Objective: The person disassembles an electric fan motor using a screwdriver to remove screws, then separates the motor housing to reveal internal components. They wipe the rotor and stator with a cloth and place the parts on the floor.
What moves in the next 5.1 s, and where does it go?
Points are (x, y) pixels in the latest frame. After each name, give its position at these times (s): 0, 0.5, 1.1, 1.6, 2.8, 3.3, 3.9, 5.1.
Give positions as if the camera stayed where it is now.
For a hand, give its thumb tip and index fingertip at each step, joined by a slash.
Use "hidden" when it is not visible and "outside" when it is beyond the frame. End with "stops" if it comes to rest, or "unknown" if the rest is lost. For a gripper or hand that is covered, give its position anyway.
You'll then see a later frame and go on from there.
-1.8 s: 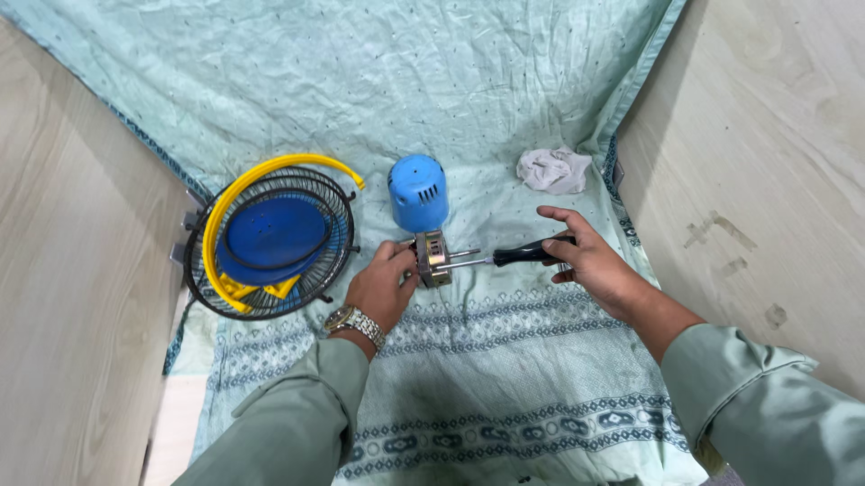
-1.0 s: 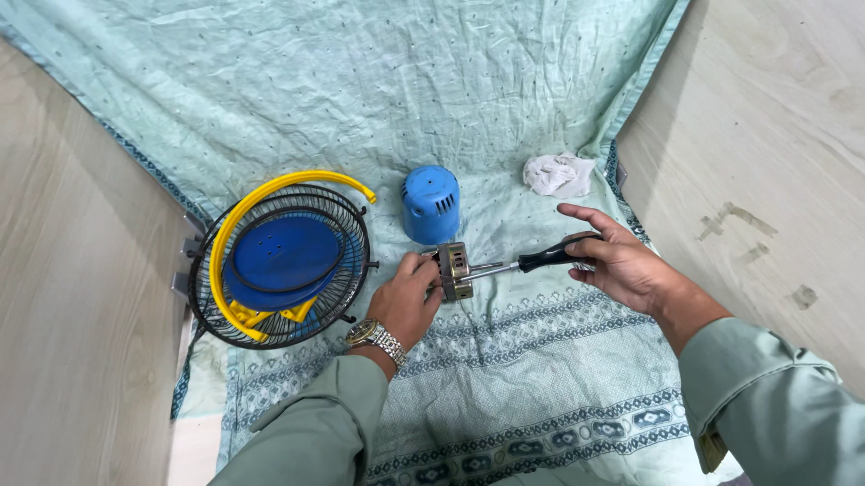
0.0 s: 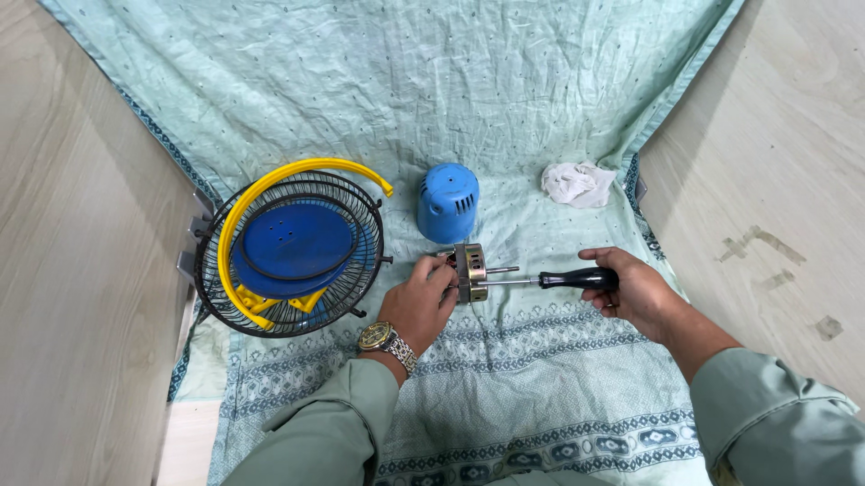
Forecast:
right hand: (605, 259)/(577, 259) (599, 249)/(575, 260) (600, 255)/(576, 259) (602, 261)/(584, 240) (606, 265)/(585, 254) (606, 258)/(580, 257) (596, 264)/(580, 251) (594, 263)/(584, 241)

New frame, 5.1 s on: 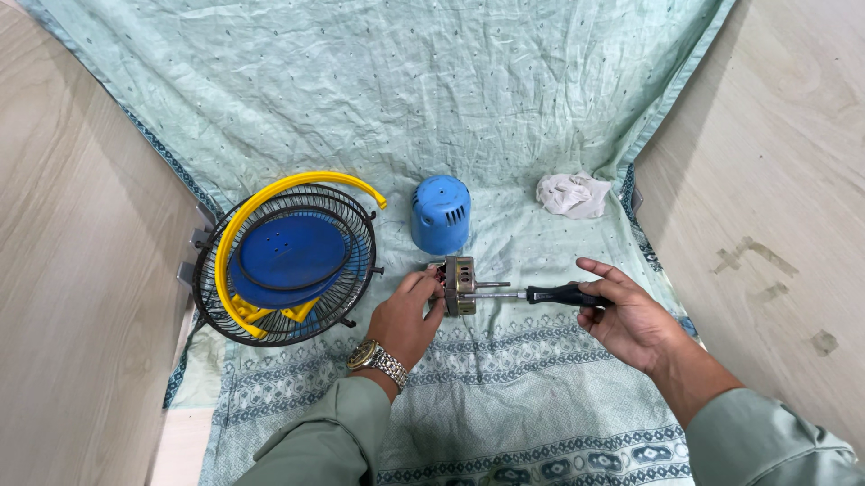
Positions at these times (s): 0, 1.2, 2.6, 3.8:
right hand: (585, 283)/(576, 261) (600, 275)/(572, 275) (594, 278)/(569, 274) (574, 299)/(559, 298)

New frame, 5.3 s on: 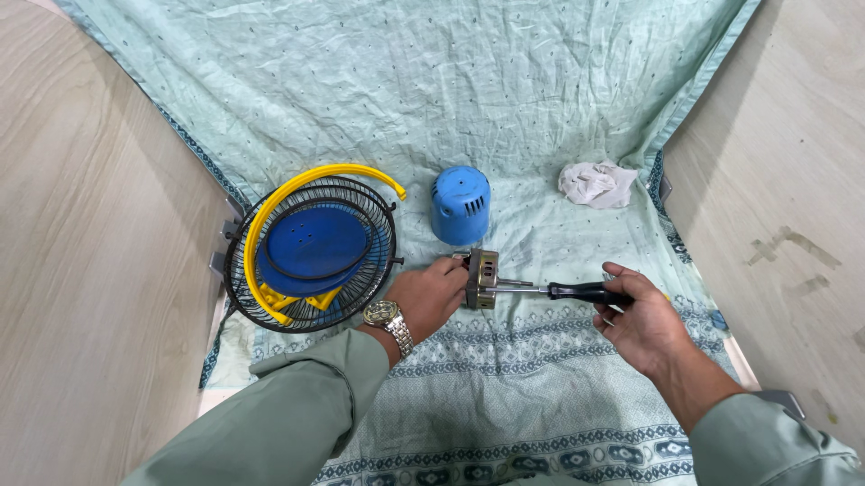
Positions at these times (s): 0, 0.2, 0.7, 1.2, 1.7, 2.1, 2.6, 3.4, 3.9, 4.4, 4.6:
right hand: (615, 281)/(604, 266) (610, 277)/(590, 285) (614, 269)/(586, 287) (614, 270)/(597, 262) (609, 275)/(594, 259) (613, 277)/(602, 269) (604, 270)/(589, 262) (618, 265)/(594, 279) (611, 271)/(593, 260) (610, 272)/(593, 250) (624, 267)/(597, 270)

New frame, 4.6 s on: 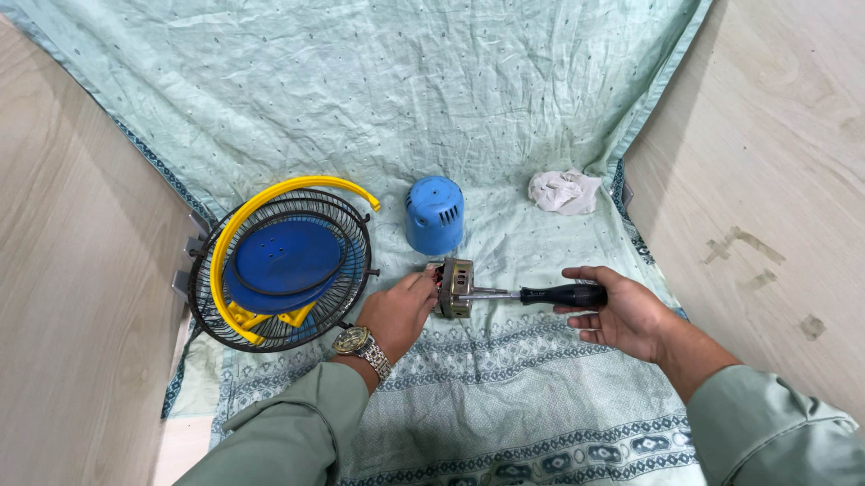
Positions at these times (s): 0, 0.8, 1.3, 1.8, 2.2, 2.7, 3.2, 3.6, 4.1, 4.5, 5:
right hand: (590, 275)/(565, 279) (577, 296)/(566, 281) (578, 292)/(560, 287) (578, 291)/(554, 300) (577, 280)/(561, 291) (576, 297)/(561, 265) (579, 297)/(569, 273) (581, 277)/(562, 289) (581, 281)/(556, 301) (573, 294)/(557, 270) (580, 286)/(564, 274)

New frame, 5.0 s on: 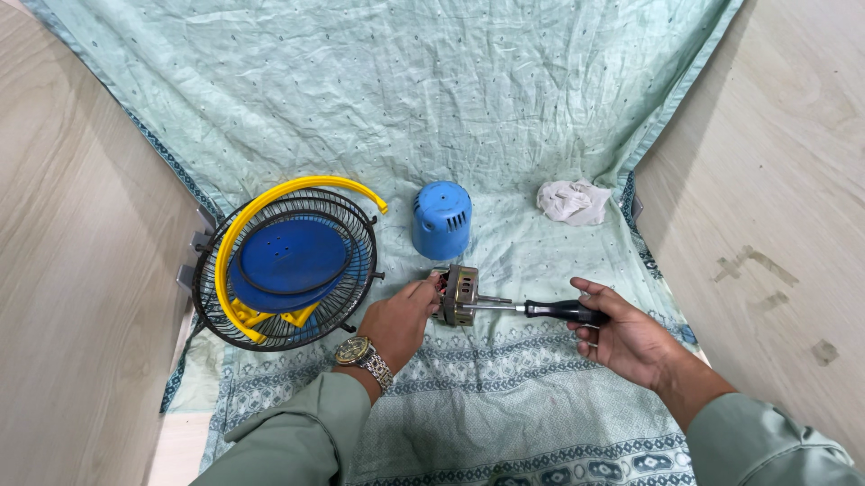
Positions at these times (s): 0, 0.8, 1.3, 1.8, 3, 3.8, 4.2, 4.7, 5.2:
right hand: (588, 300)/(572, 286) (584, 306)/(567, 277) (586, 299)/(571, 275) (586, 302)/(569, 291) (581, 285)/(565, 275) (576, 297)/(560, 267) (578, 302)/(565, 280) (586, 296)/(551, 287) (583, 299)/(558, 304)

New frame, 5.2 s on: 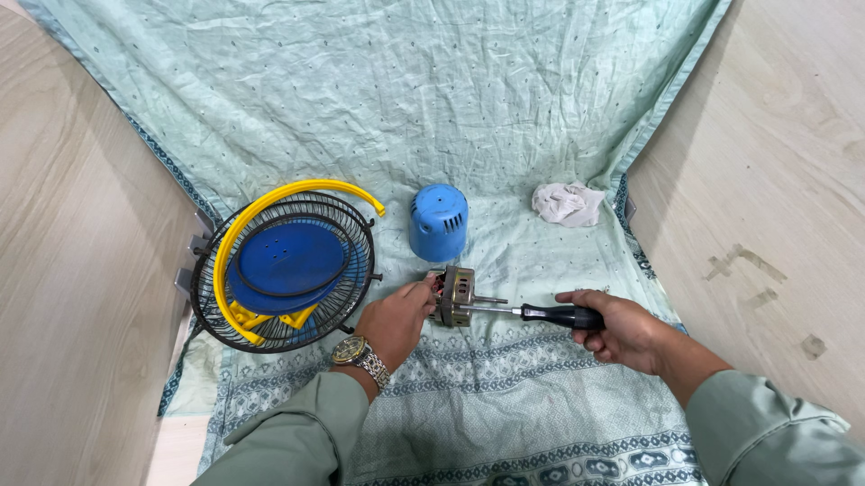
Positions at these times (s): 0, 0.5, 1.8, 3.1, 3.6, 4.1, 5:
black-handled screwdriver: (535, 313) (536, 308) (539, 310) (572, 346) (550, 351) stops
left hand: (431, 306)/(429, 297) (430, 306)/(433, 287) (430, 307)/(427, 298) (467, 359)/(467, 375) (471, 376)/(470, 373) (467, 376)/(469, 375) (412, 377)/(419, 379)
right hand: (578, 298)/(554, 304) (583, 285)/(554, 291) (572, 299)/(558, 275) (594, 351)/(585, 336) (527, 341)/(524, 331) (521, 343)/(522, 331) (648, 345)/(649, 349)

